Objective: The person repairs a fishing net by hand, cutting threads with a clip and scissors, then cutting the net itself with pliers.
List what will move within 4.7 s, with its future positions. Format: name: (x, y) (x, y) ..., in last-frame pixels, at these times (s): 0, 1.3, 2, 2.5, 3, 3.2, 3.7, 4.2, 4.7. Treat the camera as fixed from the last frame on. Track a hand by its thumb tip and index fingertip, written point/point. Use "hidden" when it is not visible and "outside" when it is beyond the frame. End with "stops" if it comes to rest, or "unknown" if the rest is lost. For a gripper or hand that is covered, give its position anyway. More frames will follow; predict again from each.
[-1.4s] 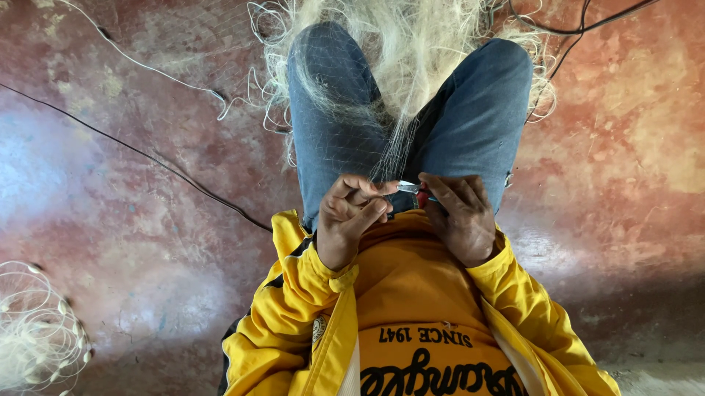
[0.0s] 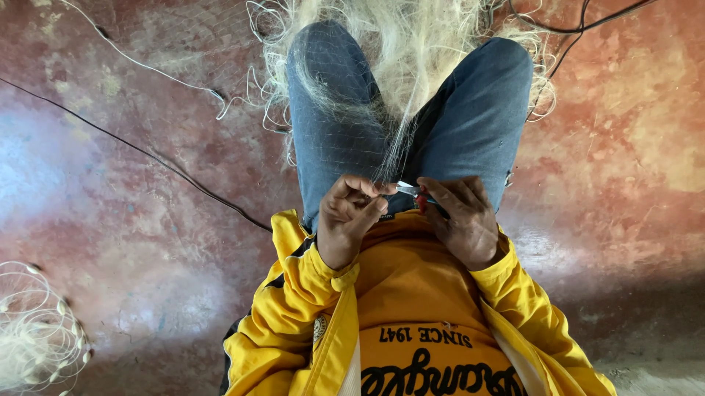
red-handled scissors: (416, 195) (415, 197) (412, 197) (414, 196) (424, 190) (470, 188) (508, 205) (507, 191) (503, 194)
blue netting needle: (433, 202) (430, 203) (430, 207) (430, 207) (442, 205) (486, 209) hidden hidden hidden
white nylon fishing net: (405, 61) (404, 62) (404, 62) (405, 61) (405, 60) (402, 58) (403, 57) (392, 57) (394, 51)
left hand: (387, 200)/(376, 197) (389, 199)/(378, 196) (389, 199)/(376, 197) (390, 199)/(379, 196) (384, 194)/(372, 187) (354, 179)/(348, 180) (328, 171)/(334, 169) (333, 177)/(340, 173) (331, 183)/(328, 180)
right hand: (426, 200)/(418, 178) (419, 201)/(413, 182) (418, 203)/(413, 184) (420, 204)/(414, 184) (427, 198)/(425, 179) (466, 208)/(472, 168) (496, 224)/(506, 190) (501, 196)/(516, 175) (504, 193)/(507, 185)

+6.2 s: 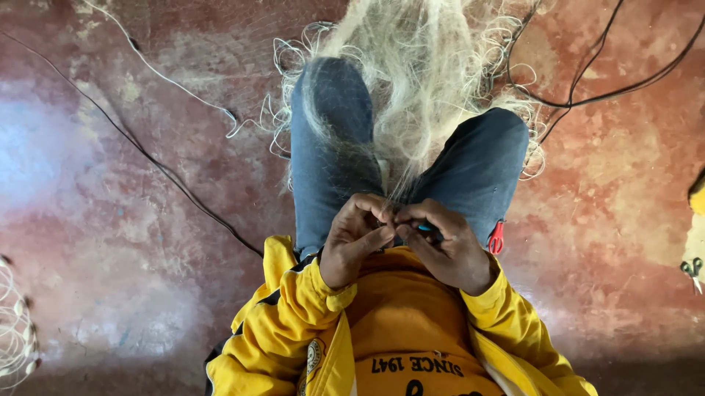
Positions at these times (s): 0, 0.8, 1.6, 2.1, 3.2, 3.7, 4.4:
blue netting needle: (424, 228) (412, 225) (381, 218) (407, 213) (400, 247) (408, 247) (411, 244)
white nylon fishing net: (412, 88) (402, 85) (384, 96) (396, 94) (391, 102) stops
left hand: (389, 229)/(380, 220) (378, 206)/(368, 206) (361, 211)/(370, 211) (396, 215)/(379, 212) (381, 205)/(367, 204) stops
right hand: (401, 226)/(400, 209) (393, 222)/(392, 213) (394, 217)/(392, 211) (423, 218)/(418, 210) (392, 226)/(368, 224) (388, 236)/(375, 234) (388, 230)/(378, 224)

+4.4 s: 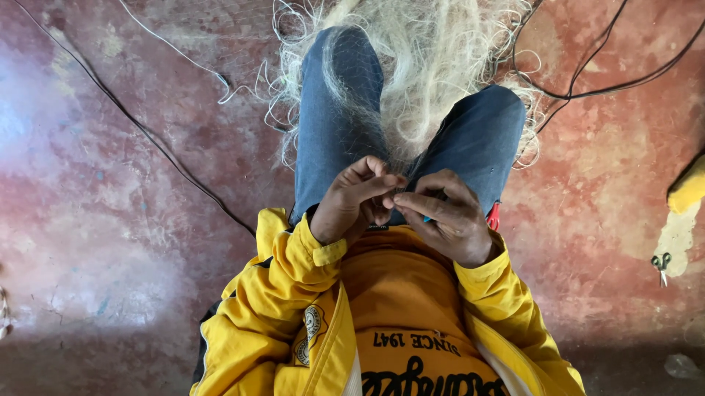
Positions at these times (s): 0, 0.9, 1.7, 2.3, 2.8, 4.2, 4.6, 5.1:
blue netting needle: (426, 219) (459, 234) (440, 214) (453, 192) (449, 181) (433, 229) (437, 250) (430, 201)
white nylon fishing net: (420, 72) (426, 63) (428, 65) (435, 64) (440, 66) (430, 68) stops
right hand: (402, 204)/(394, 197) (416, 219)/(407, 217) (414, 189)/(416, 180) (423, 183)/(420, 178) (430, 184)/(422, 182) (403, 227)/(395, 214) (403, 242)/(387, 229) (436, 210)/(424, 186)

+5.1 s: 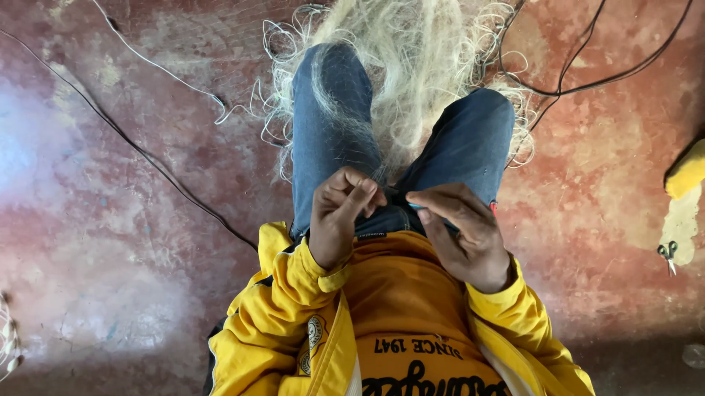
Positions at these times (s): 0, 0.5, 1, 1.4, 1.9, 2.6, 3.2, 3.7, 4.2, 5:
blue netting needle: (419, 207) (406, 206) (500, 248) (512, 282) (451, 301) (414, 212) (396, 207) (401, 217) (409, 227) (564, 258)
white nylon fishing net: (409, 77) (414, 78) (407, 80) (403, 82) (407, 83) (409, 82) (408, 84) (410, 83) (408, 82) (427, 62)
left hand: (374, 179)/(372, 196) (395, 193)/(392, 206) (377, 172)/(376, 187) (378, 171)/(374, 190) (403, 209)/(378, 195) (345, 188)/(355, 191) (352, 200)/(381, 204) (346, 176)/(396, 199) (375, 193)/(363, 184) (377, 201)/(350, 199)
right hand: (425, 216)/(411, 194) (414, 209)/(400, 195) (525, 259)/(511, 252) (529, 288)/(529, 283) (467, 311)/(447, 308) (415, 218)/(404, 213) (401, 208)/(400, 196) (406, 239)/(393, 234) (400, 240)/(389, 218) (542, 274)/(533, 267)

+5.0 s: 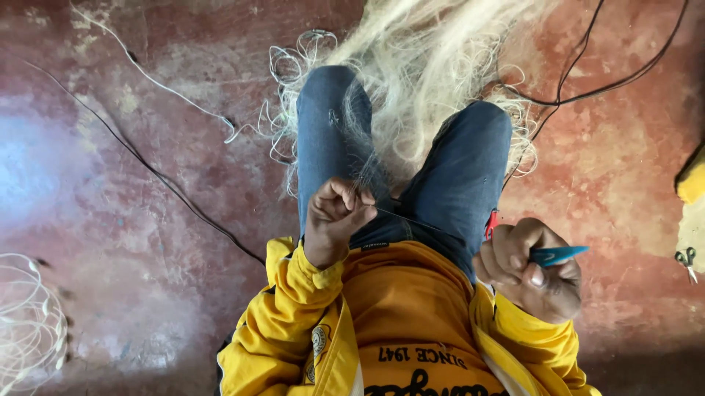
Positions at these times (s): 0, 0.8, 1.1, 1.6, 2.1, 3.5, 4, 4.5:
blue netting needle: (549, 256) (408, 183) (419, 186) (421, 180) (444, 175) (389, 237) (414, 207) (525, 200)
white nylon fishing net: (415, 80) (439, 71) (447, 74) (460, 70) (459, 68) (437, 81) (435, 83) (426, 83)
left hand: (375, 210)/(349, 209) (379, 215)/(356, 212) (386, 220)/(367, 216) (378, 227)/(367, 220) (385, 218)/(376, 213) (393, 197)/(366, 202) (384, 201)/(362, 206) (359, 184)/(353, 189)
right hand: (528, 272)/(520, 267) (421, 190)/(422, 178) (428, 198)/(433, 184) (428, 188)/(432, 175) (448, 180)/(449, 166) (401, 236)/(374, 215) (421, 209)/(411, 187) (545, 202)/(529, 198)

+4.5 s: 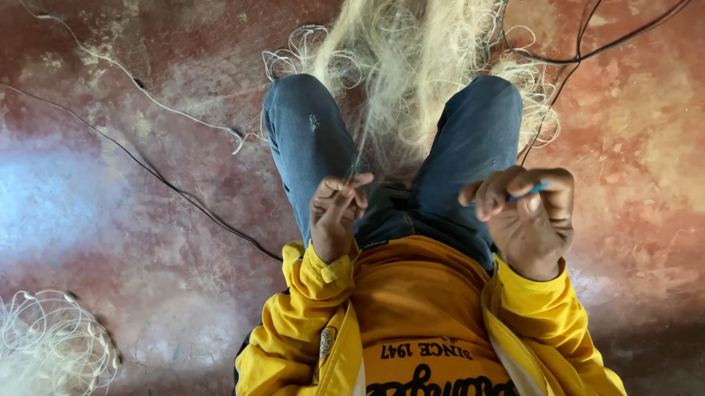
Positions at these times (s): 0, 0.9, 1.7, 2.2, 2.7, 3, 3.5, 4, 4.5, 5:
blue netting needle: (515, 195) (394, 245) (389, 255) (390, 290) (402, 301) (408, 298) (433, 178) (388, 188) (383, 197) (397, 199)
white nylon fishing net: (405, 75) (399, 82) (394, 84) (397, 84) stops
left hand: (350, 189)/(345, 195) (330, 185)/(331, 190) (326, 186)/(325, 194) (367, 194)/(366, 178) (377, 196)/(367, 179) (388, 201)/(369, 185) (353, 176)/(353, 183) (365, 187)/(365, 192) (375, 191)/(378, 194) (367, 180)/(367, 186)
right hand: (537, 195)/(519, 192) (386, 242)/(373, 235) (379, 253)/(371, 241) (377, 286)/(354, 282) (384, 296)/(363, 288) (387, 299)/(369, 289) (450, 183)/(425, 168) (401, 185)/(388, 178) (393, 193)/(375, 181) (407, 196)/(394, 193)

